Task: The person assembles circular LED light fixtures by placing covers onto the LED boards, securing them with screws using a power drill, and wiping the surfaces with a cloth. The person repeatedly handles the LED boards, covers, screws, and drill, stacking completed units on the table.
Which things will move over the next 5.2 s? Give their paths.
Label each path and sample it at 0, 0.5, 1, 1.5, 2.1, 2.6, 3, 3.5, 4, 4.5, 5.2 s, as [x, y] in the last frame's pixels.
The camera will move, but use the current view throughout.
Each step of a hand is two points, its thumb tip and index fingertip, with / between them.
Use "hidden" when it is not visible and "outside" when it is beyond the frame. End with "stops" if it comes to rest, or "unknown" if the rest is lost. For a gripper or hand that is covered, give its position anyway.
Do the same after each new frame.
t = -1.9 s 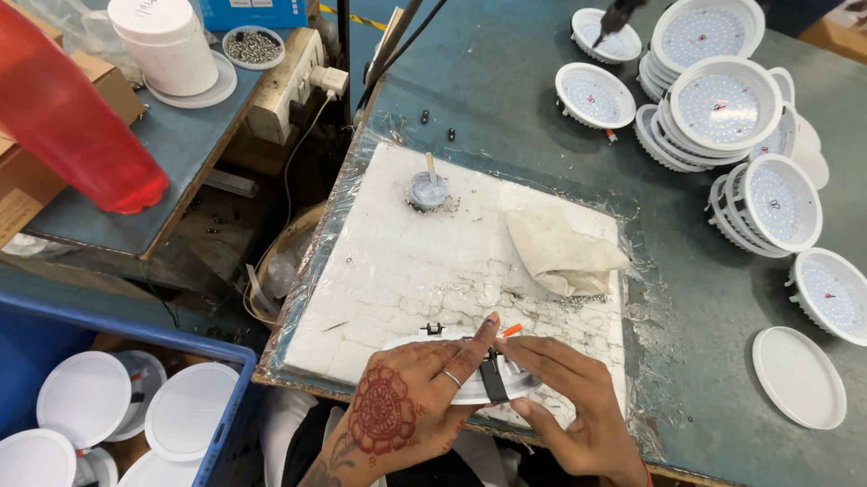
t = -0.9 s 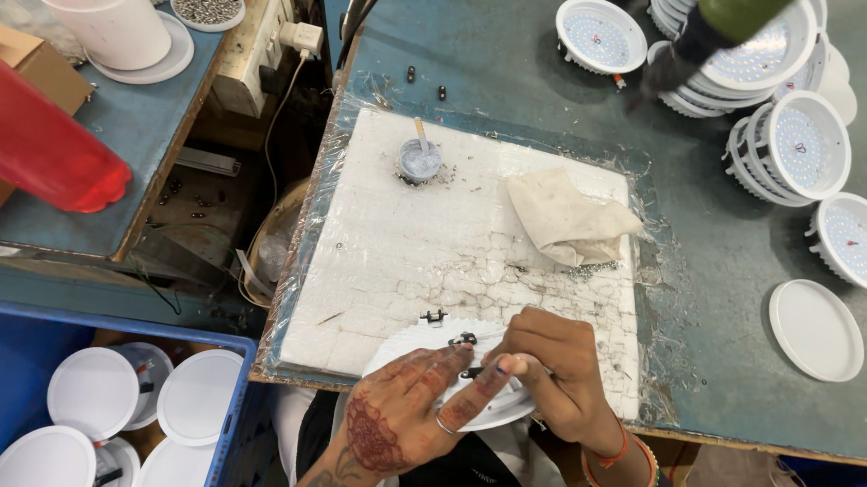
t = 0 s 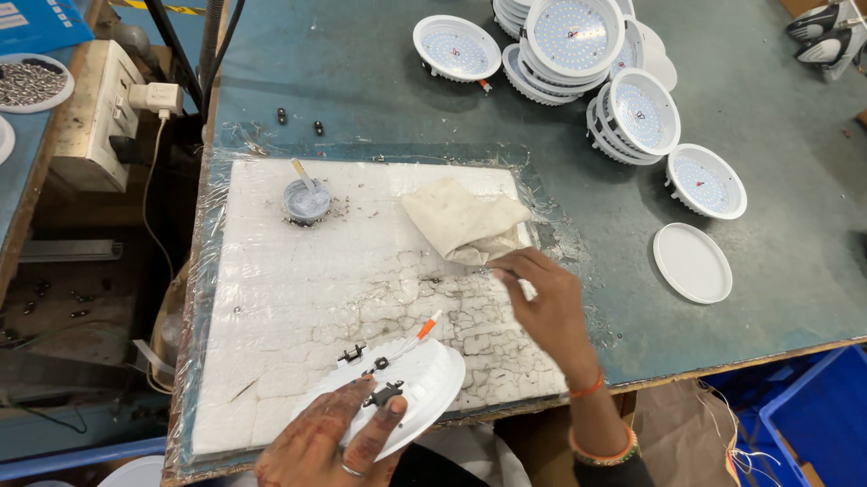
white round light fixture with black clips and orange connector: [393, 392] [399, 378] [407, 364] [407, 351] stops
green electric screwdriver: outside outside outside outside outside outside outside outside outside outside [657, 162]
small metal screw: hidden [488, 280] [464, 199] [457, 166] [468, 142] [457, 161] [453, 187] [477, 169] hidden hidden hidden
left hand: [402, 444]/[397, 391] [407, 427]/[402, 375] [414, 394]/[407, 351] [411, 381]/[401, 334] [410, 380]/[401, 333] [411, 381]/[402, 336] [410, 381]/[402, 337] [407, 382]/[401, 339] [409, 384]/[399, 338] [417, 372]/[404, 326] [427, 380]/[405, 334]
right hand: [500, 275]/[490, 267] [510, 292]/[492, 286] [474, 191]/[477, 188] [469, 144]/[468, 135] [479, 125]/[478, 104] [462, 155]/[451, 129] [462, 183]/[450, 159] [485, 169]/[483, 135] [490, 142]/[497, 108] outside [790, 136]/[621, 174]

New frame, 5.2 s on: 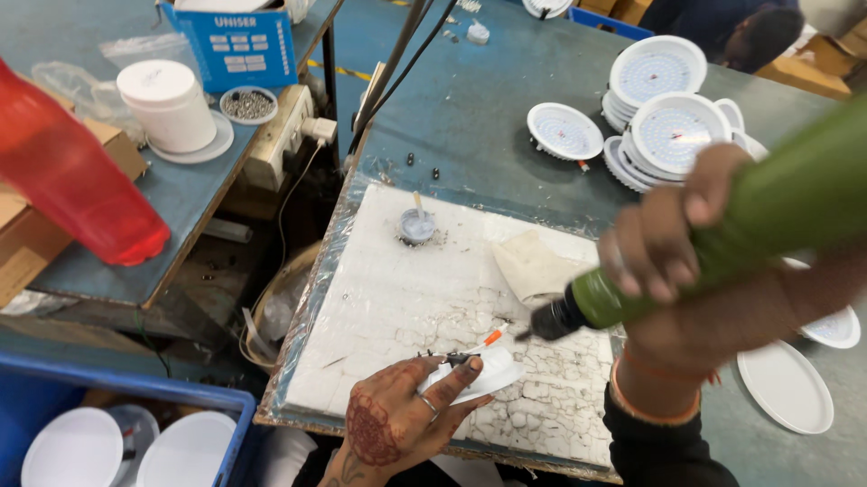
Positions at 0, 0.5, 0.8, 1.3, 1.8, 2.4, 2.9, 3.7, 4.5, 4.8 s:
white round light fixture with black clips and orange connector: [474, 375] [467, 372] [468, 371] [469, 372] [470, 374] [470, 373] [469, 373] [469, 361] [475, 364] [463, 354]
green electric screwdriver: [738, 230] [665, 324] [666, 320] [669, 302] [676, 290] [673, 286] [665, 299] [584, 326] [593, 326] [621, 296]
left hand: [480, 408]/[473, 355] [493, 406]/[483, 352] [496, 404]/[488, 353] [499, 405]/[492, 351] [500, 405]/[493, 348] [502, 404]/[493, 354] [502, 402]/[494, 353] [515, 395]/[519, 337] [513, 391]/[531, 342] [506, 381]/[508, 322]
right hand: outside/[707, 247] [799, 360]/[687, 316] [806, 353]/[683, 313] [821, 308]/[694, 293] [837, 291]/[685, 280] [836, 289]/[682, 281] [825, 295]/[669, 290] [677, 325]/[659, 341] [647, 316]/[643, 348] [692, 264]/[686, 302]

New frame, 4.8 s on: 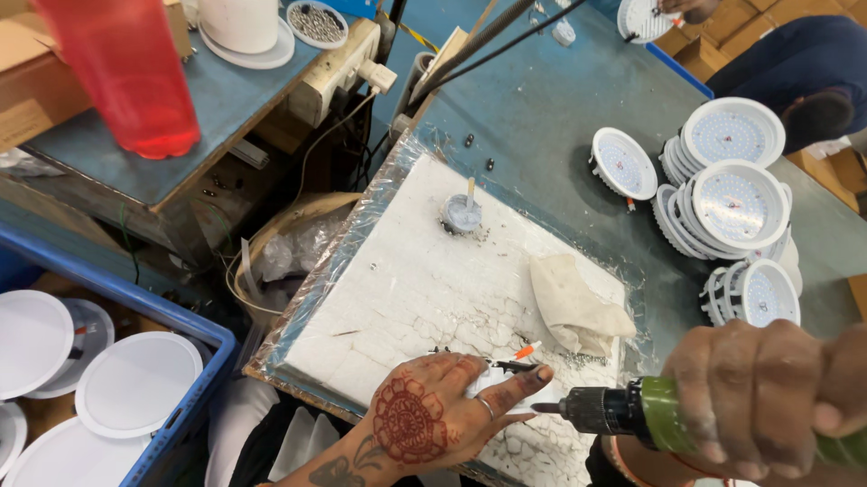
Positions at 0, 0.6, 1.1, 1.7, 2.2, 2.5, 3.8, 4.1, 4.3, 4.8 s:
white round light fixture with black clips and orange connector: [485, 384] [487, 389] [491, 373] [482, 368] [478, 426] outside outside outside hidden hidden
green electric screwdriver: [745, 419] [740, 429] [684, 370] [674, 375] [860, 369] [826, 391] hidden hidden hidden [766, 276]
left hand: [523, 426]/[546, 368] [524, 430]/[546, 375] [534, 416]/[555, 353] [528, 408]/[551, 346] [484, 453]/[471, 374] outside/[440, 472] outside outside outside [147, 330]/[127, 303]
right hand: [833, 408]/[813, 448] [844, 442]/[804, 447] [811, 409]/[797, 427] [847, 401]/[773, 407] outside/[834, 356] outside/[808, 362] unknown

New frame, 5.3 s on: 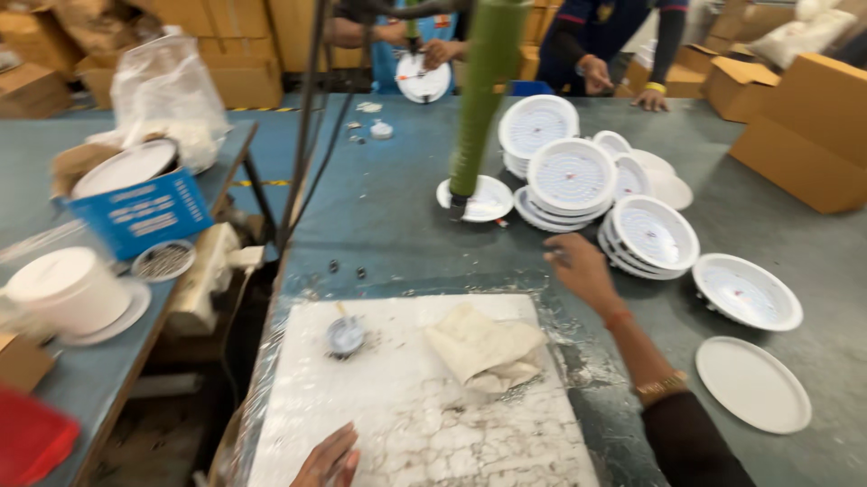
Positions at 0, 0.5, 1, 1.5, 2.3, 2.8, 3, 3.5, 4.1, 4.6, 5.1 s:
stack of white LED housings: [564, 200] [559, 204] [507, 241] [434, 254] [414, 270] stops
round white housing with LED board: [572, 176] [569, 179] [516, 213] [441, 224] [427, 232] outside outside [366, 475] [339, 451] [339, 474] [337, 481]
off-white wiping cloth: [484, 349] [484, 349] [484, 349] [484, 349] [484, 349] [484, 349] [479, 351] [423, 381] [457, 461] [357, 387] [387, 381]
left hand: [357, 436]/[352, 420] [369, 417]/[367, 403] [365, 419]/[364, 401] [350, 432]/[347, 422] [351, 447]/[350, 431] [316, 459]/[305, 425] [319, 460]/[314, 425] [331, 447]/[326, 414] [329, 439]/[327, 408] [311, 443]/[312, 415] [306, 456]/[295, 424]
right hand: [546, 256]/[547, 240] [514, 245]/[527, 221] [488, 281]/[477, 261] [418, 304]/[410, 284] [442, 260]/[434, 255] [465, 405]/[445, 368] [470, 379]/[451, 328] [445, 388]/[420, 375] [472, 466]/[456, 442] [357, 428]/[335, 424] [370, 416]/[360, 408]

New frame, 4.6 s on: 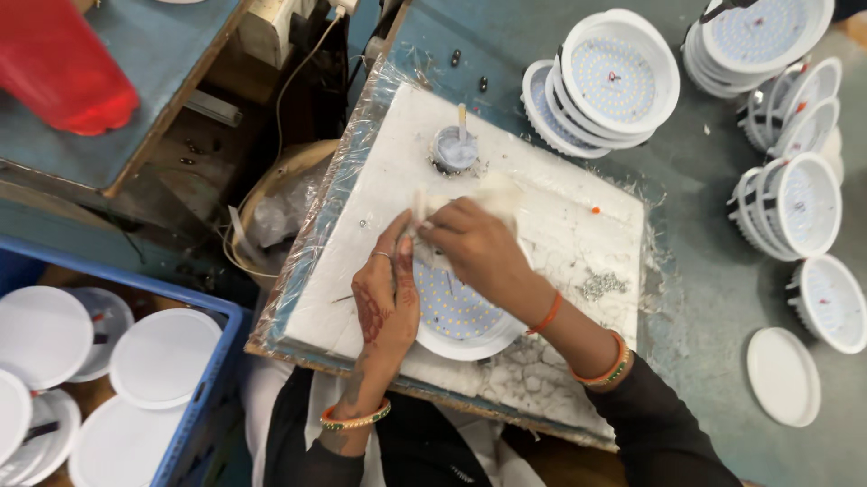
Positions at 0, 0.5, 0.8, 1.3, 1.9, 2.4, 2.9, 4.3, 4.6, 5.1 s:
round white housing with LED board: [463, 287] [454, 292] [455, 283] [444, 291] [440, 288] [437, 285] [440, 287] [397, 291] [405, 289] [417, 286]
off-white wiping cloth: [467, 210] [498, 219] [499, 319] [470, 222] [517, 243] [484, 296] [465, 289] [386, 243] [434, 259] [421, 232]
left hand: [405, 240]/[404, 212] [402, 250]/[391, 214] [402, 243]/[396, 216] [384, 241]/[386, 219] [376, 244]/[375, 215] [377, 244]/[376, 216] [375, 244]/[377, 216] [347, 239]/[350, 211] unknown
right hand: [443, 246]/[426, 232] [457, 241]/[452, 230] [510, 310]/[505, 297] [437, 236]/[433, 229] [479, 291]/[464, 278] [462, 354]/[440, 348] [417, 333]/[399, 323] [397, 274]/[388, 264] [415, 292]/[411, 274] [429, 275]/[422, 237]

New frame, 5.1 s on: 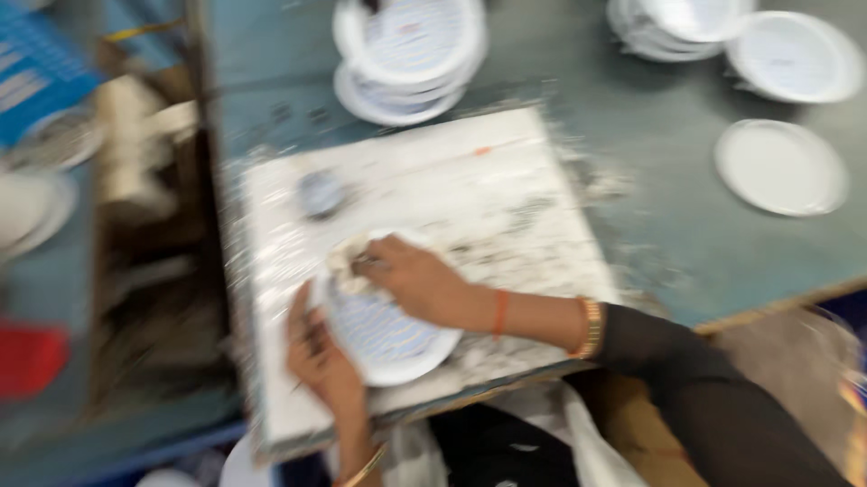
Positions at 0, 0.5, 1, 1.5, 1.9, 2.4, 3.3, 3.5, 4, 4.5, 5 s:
off-white wiping cloth: [352, 264] [379, 313] [340, 285] [360, 289] [405, 332] [582, 134] [609, 142] stops
round white diffuser cover: [780, 168] [780, 168] [780, 168] [780, 168] [780, 168] [780, 168] [780, 168] [787, 167] [791, 154] [709, 205] [511, 314]
left hand: [317, 320]/[304, 292] [308, 306]/[302, 284] [309, 308]/[301, 284] [311, 307]/[303, 286] [312, 307]/[304, 287] [319, 306]/[309, 286] [339, 305]/[317, 286] [338, 307]/[313, 287] [335, 307]/[317, 292] [335, 310]/[319, 293] [452, 360]/[398, 308]
right hand: [388, 293]/[356, 268] [460, 291]/[421, 304] [403, 284]/[379, 295] [434, 290]/[401, 295] [469, 305]/[438, 322] [678, 141]/[644, 123] [636, 145]/[635, 116] [702, 178]/[733, 163] [865, 167]/[847, 159] [761, 180]/[737, 192] [576, 289]/[553, 271]

